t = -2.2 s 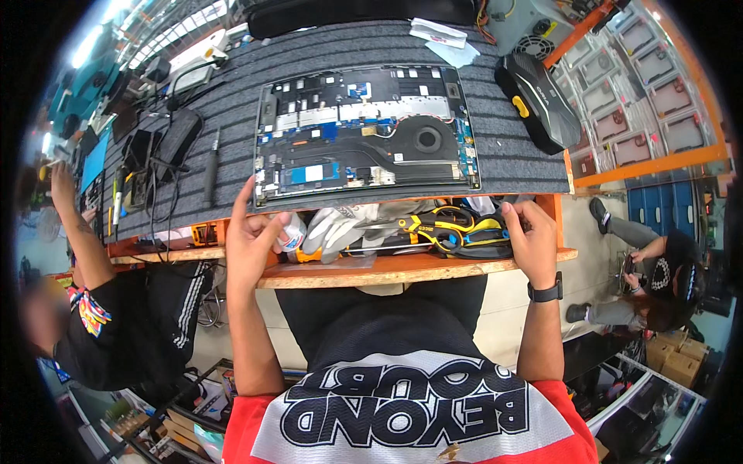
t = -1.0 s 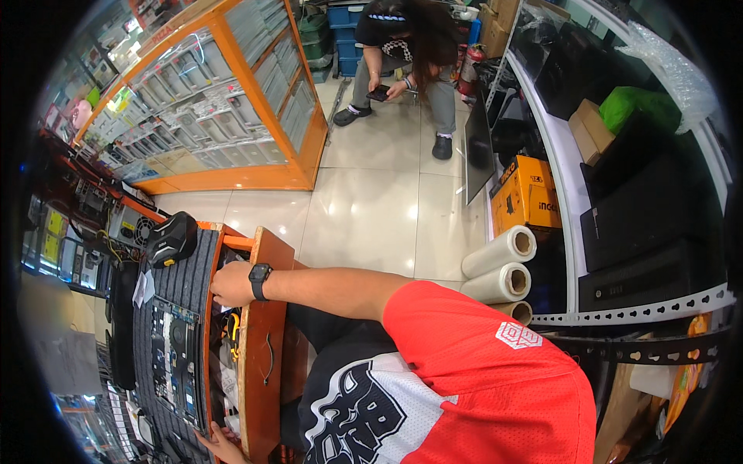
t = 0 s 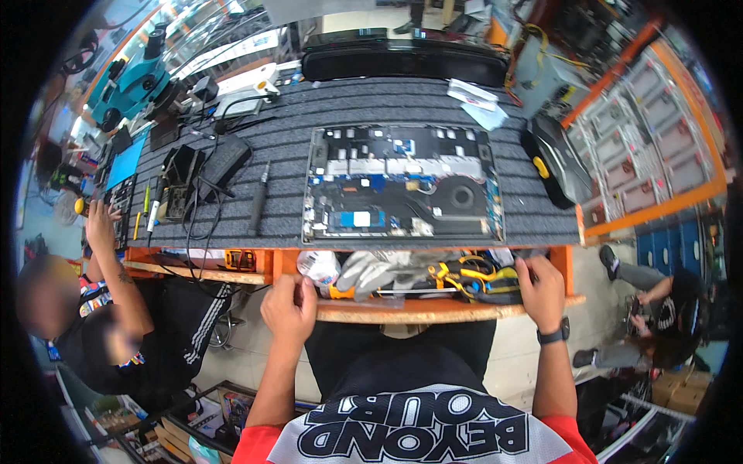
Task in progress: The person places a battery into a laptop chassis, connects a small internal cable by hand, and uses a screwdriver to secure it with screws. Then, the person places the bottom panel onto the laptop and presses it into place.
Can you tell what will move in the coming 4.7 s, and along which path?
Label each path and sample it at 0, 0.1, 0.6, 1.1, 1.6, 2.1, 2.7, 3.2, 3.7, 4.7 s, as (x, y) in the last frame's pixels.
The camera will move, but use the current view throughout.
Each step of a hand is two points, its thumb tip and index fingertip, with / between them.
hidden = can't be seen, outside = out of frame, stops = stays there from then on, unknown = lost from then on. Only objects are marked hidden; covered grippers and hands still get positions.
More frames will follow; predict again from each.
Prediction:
left hand: (307, 279)/(301, 284) (306, 283)/(303, 287) (320, 284)/(313, 285) (421, 269)/(413, 267) (495, 290)/(485, 286) (612, 347)/(603, 344) unknown
right hand: (521, 263)/(526, 270) (521, 267)/(526, 274) (542, 262)/(540, 267) unknown

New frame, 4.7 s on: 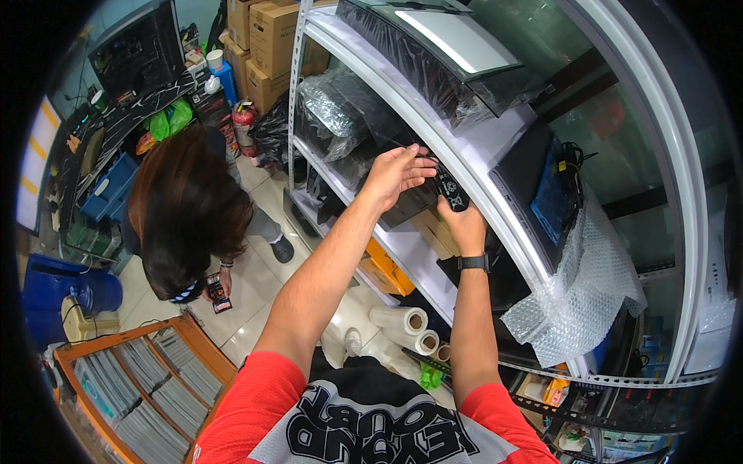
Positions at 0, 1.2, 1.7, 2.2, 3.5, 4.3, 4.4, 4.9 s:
black flat laptop battery: (441, 176) (438, 346) (478, 384) outside outside outside outside outside
left hand: (416, 145)/(425, 153) (401, 197)/(383, 203) (467, 395)/(464, 395) outside outside outside outside outside
right hand: (440, 197)/(458, 183) (441, 390)/(468, 373) (440, 420)/(483, 416) outside outside outside outside outside

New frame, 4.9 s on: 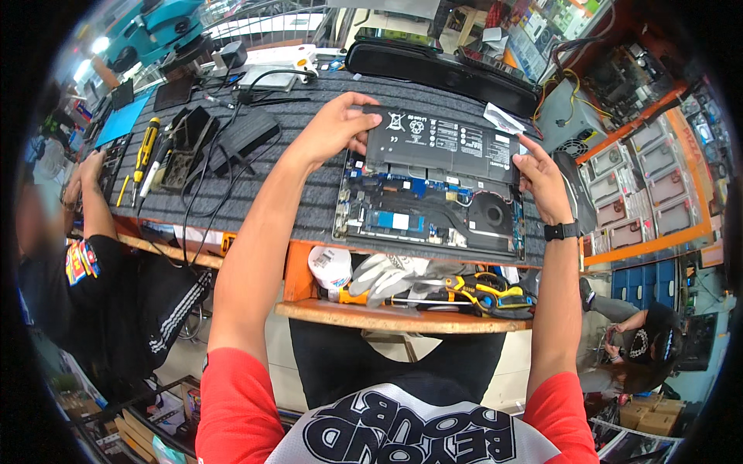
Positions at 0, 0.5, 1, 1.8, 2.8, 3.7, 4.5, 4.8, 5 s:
black flat laptop battery: (441, 145) (431, 149) (440, 154) (437, 155) stops
left hand: (381, 118)/(378, 104) (369, 122)/(365, 108) (371, 121)/(368, 104) (366, 123)/(361, 108) (368, 125)/(362, 108) (375, 142)/(368, 114) (381, 147)/(373, 115) (379, 147)/(371, 117) (374, 136)/(373, 111)
right hand: (516, 157)/(517, 136) (509, 164)/(512, 142) (508, 164)/(512, 144) (504, 169)/(507, 148) (507, 169)/(511, 148) stops

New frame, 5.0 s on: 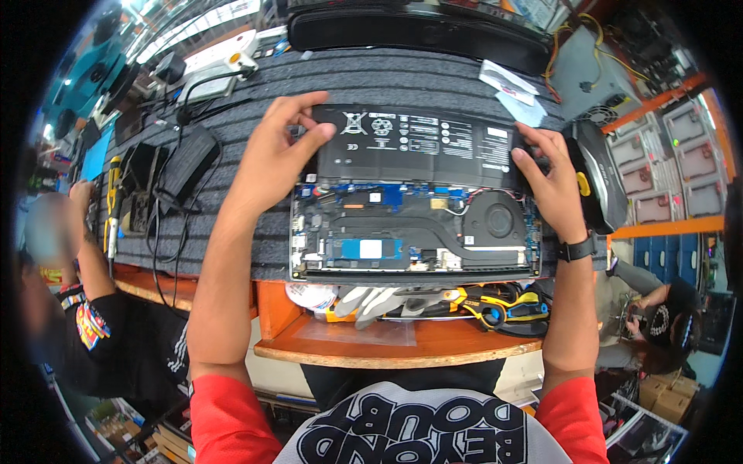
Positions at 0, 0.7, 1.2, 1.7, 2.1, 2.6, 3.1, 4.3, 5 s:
black flat laptop battery: (416, 146) (416, 146) (419, 146) (417, 147) (417, 146) (425, 158) (420, 150) (412, 149) (415, 139)
left hand: (330, 132)/(325, 98) (319, 118)/(317, 95) (317, 118)/(323, 110) (312, 117)/(322, 107) (304, 118)/(306, 106) (309, 140)/(311, 133) (309, 163)/(315, 141) (339, 200)/(332, 152) (316, 175)/(322, 147)
right hand: (516, 155)/(519, 125) (518, 158)/(515, 124) (515, 156)/(515, 124) (512, 152)/(513, 123) (516, 192)/(519, 144) (506, 212)/(513, 156) (502, 205)/(510, 159) (518, 218)/(522, 170) (518, 202)/(529, 165)

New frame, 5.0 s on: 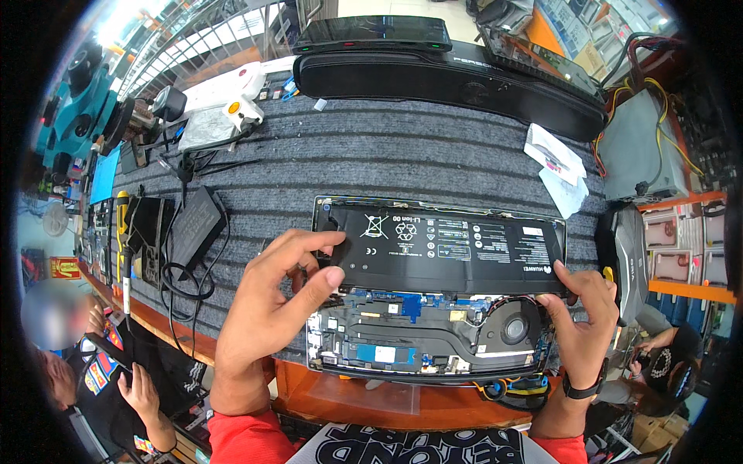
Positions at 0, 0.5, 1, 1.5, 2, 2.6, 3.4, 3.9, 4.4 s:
black flat laptop battery: (443, 251) (464, 247) (468, 250) (432, 253) (412, 255) (466, 253) (413, 279) stops
left hand: (332, 279)/(339, 241) (348, 331)/(357, 272) (341, 311)/(346, 264) (314, 255)/(323, 233) (324, 281)/(344, 256) (313, 294)/(355, 273) (335, 293)/(328, 275) (337, 295)/(334, 279) (328, 297)/(329, 287)
right hand: (539, 303)/(559, 267) (529, 304)/(550, 277) (526, 306)/(546, 275) (535, 302)/(554, 269) (542, 297)/(549, 270) (566, 305)/(548, 280) (573, 292)/(560, 279) (527, 296)/(513, 283) (616, 177)/(610, 154)

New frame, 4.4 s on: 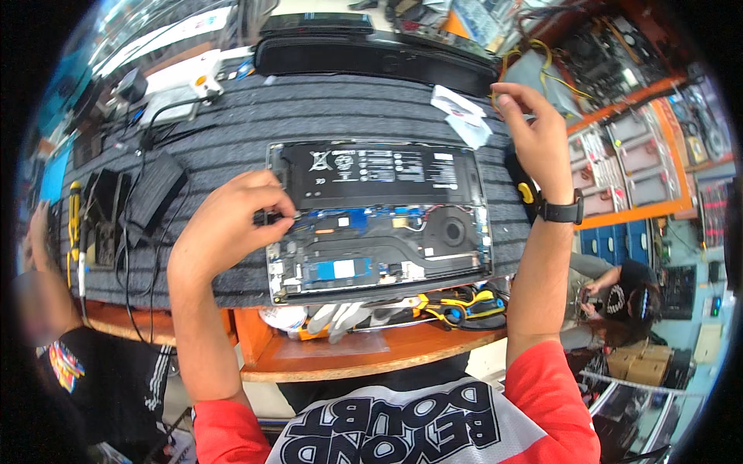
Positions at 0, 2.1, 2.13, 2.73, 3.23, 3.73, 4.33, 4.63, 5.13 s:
black-handled precision screwdriver: hidden (223, 249) (221, 231) (247, 82) (247, 76) (387, 95) (456, 137) (492, 159) (499, 159)
left hand: (285, 228)/(286, 216) (93, 133)/(103, 125) (93, 132)/(103, 124) (93, 128)/(103, 123) (107, 122)/(111, 126) (270, 142)/(274, 113) (253, 191)/(254, 180) (237, 184)/(239, 167) (247, 186)/(244, 178)
right hand: (505, 100)/(499, 89) (244, 232)/(214, 226) (242, 215)/(212, 206) (239, 95)/(239, 82) (236, 90)/(235, 77) (375, 97)/(363, 74) (452, 144)/(442, 116) (492, 163)/(485, 136) (502, 162)/(493, 134)

